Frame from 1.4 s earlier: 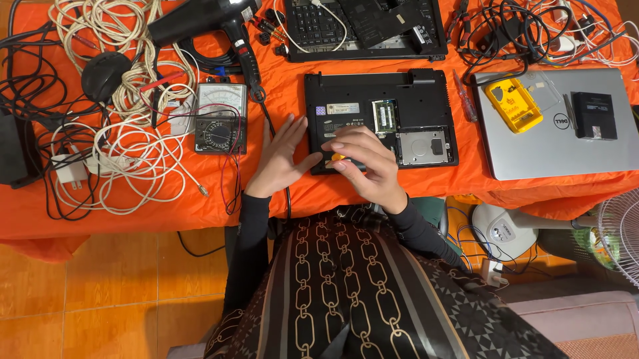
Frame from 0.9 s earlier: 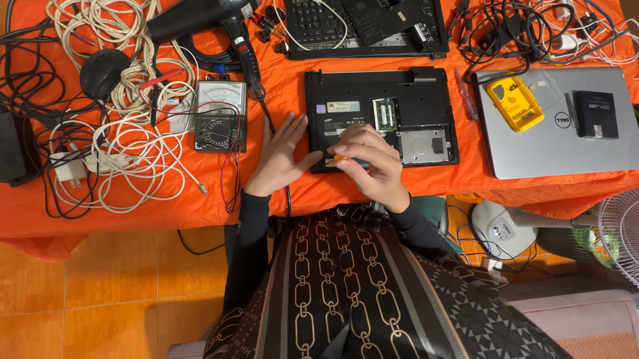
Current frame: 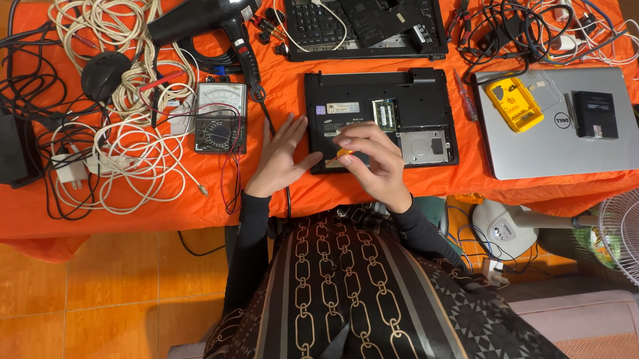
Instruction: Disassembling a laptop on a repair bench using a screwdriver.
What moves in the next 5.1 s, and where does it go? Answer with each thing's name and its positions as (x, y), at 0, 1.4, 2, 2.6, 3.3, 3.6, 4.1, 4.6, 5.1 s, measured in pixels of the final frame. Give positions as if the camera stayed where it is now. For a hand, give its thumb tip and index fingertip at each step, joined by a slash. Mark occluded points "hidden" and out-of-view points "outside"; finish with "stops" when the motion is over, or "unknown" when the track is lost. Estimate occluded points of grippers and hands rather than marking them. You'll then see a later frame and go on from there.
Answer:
yellow and red screwdriver: (342, 154) (342, 152) (342, 152) (342, 153) (338, 155) (338, 155) (338, 154) (338, 155) (357, 150)
right hand: (340, 157)/(342, 144) (338, 158)/(339, 140) (338, 158)/(338, 140) (337, 158)/(340, 144) (333, 159)/(335, 143) (333, 159)/(334, 142) (334, 160)/(335, 143) (332, 160)/(336, 145) (350, 157)/(360, 135)

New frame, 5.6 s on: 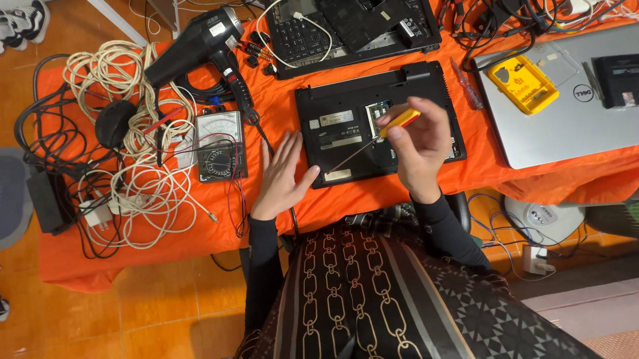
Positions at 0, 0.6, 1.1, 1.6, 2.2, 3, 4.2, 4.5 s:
yellow and red screwdriver: (385, 131) (402, 119) (406, 111) (406, 95) (417, 80) (583, 94) (581, 113) (576, 107)
left hand: (317, 169)/(297, 133) (317, 169)/(296, 135) (315, 171)/(294, 135) (318, 178)/(297, 141) (301, 167)/(284, 136) (319, 181)/(286, 129) (313, 186)/(272, 142) (312, 191)/(270, 145)
right hand: (392, 129)/(411, 101) (418, 109)/(438, 90) (420, 102)/(440, 83) (419, 90)/(439, 72) (435, 74)/(457, 55) (587, 88)/(617, 86) (602, 124)/(625, 125) (592, 116)/(616, 112)

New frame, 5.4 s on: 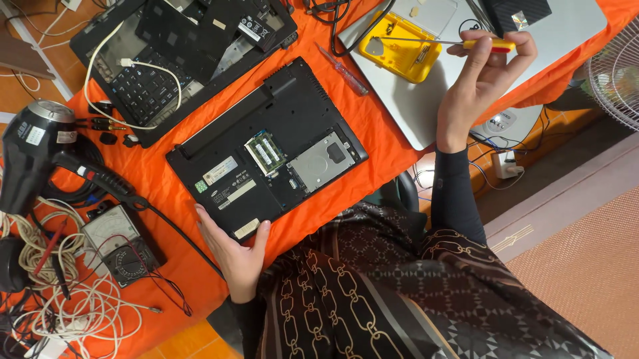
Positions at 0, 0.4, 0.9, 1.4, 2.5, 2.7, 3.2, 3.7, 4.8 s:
yellow and red screwdriver: (464, 44) (466, 46) (465, 49) (464, 48) (463, 50) (463, 50) (466, 51) (472, 53) (478, 53)
right hand: (487, 42)/(502, 37) (487, 44)/(502, 40) (487, 45)/(501, 41) (486, 45)/(500, 41) (487, 46)/(501, 40) (488, 45)/(503, 40) (490, 45)/(506, 40) (496, 48)/(510, 44) (505, 50)/(519, 45)

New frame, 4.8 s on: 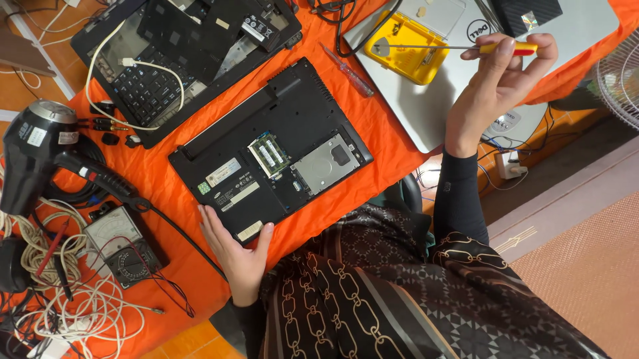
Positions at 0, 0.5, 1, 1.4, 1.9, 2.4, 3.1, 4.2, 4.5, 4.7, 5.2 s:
left hand: (270, 224)/(206, 207) (247, 223)/(214, 201) (250, 217)/(213, 198) stops
right hand: (509, 44)/(523, 39) (513, 37)/(532, 26) (510, 37)/(527, 29) (509, 36)/(522, 32) (510, 36)/(525, 28) (514, 38)/(529, 29) (508, 36)/(525, 28) stops

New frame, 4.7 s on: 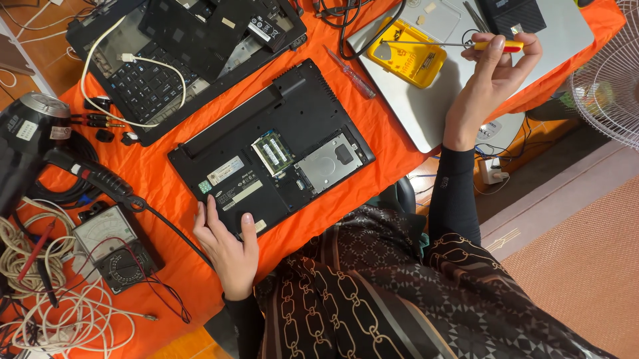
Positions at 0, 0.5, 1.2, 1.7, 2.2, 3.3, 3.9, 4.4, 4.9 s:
yellow and red screwdriver: (475, 45) (475, 45) (471, 65) (455, 76) (449, 77) (458, 72) (458, 67) (460, 69) (463, 69)
right hand: (499, 42)/(511, 38) (500, 44)/(513, 36) (492, 64)/(508, 62) (467, 78)/(484, 82) (463, 80)/(482, 85) (471, 75)/(487, 79) (470, 71)/(486, 75) (475, 70)/(491, 72) (481, 69)/(497, 69)

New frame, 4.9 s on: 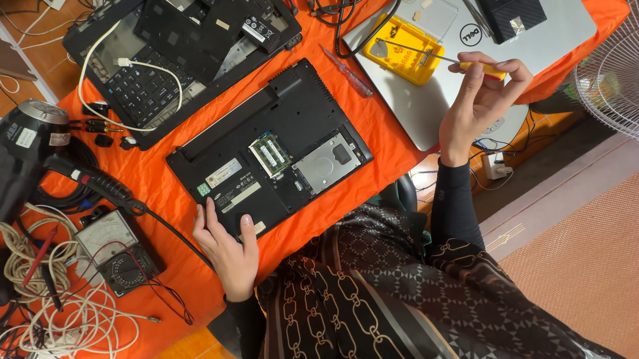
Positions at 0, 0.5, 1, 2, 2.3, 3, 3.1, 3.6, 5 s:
yellow and red screwdriver: (460, 65) (462, 63) (469, 62) (397, 16) (313, 26) (245, 94) (242, 96) (216, 131) (217, 110)
left hand: (248, 217)/(208, 201) (248, 216)/(209, 200) (247, 215)/(212, 200) (215, 182)/(181, 159) (223, 179)/(196, 162) (224, 178)/(193, 160) (225, 178)/(194, 160) (214, 181)/(183, 170) (189, 171)/(179, 172)
right hand: (479, 64)/(495, 64) (480, 64)/(496, 66) (490, 63)/(505, 67) (439, 1)/(421, 13) (333, 3)/outside (246, 79)/(260, 64) (243, 81)/(257, 65) (218, 122)/(228, 104) (219, 97)/(228, 82)

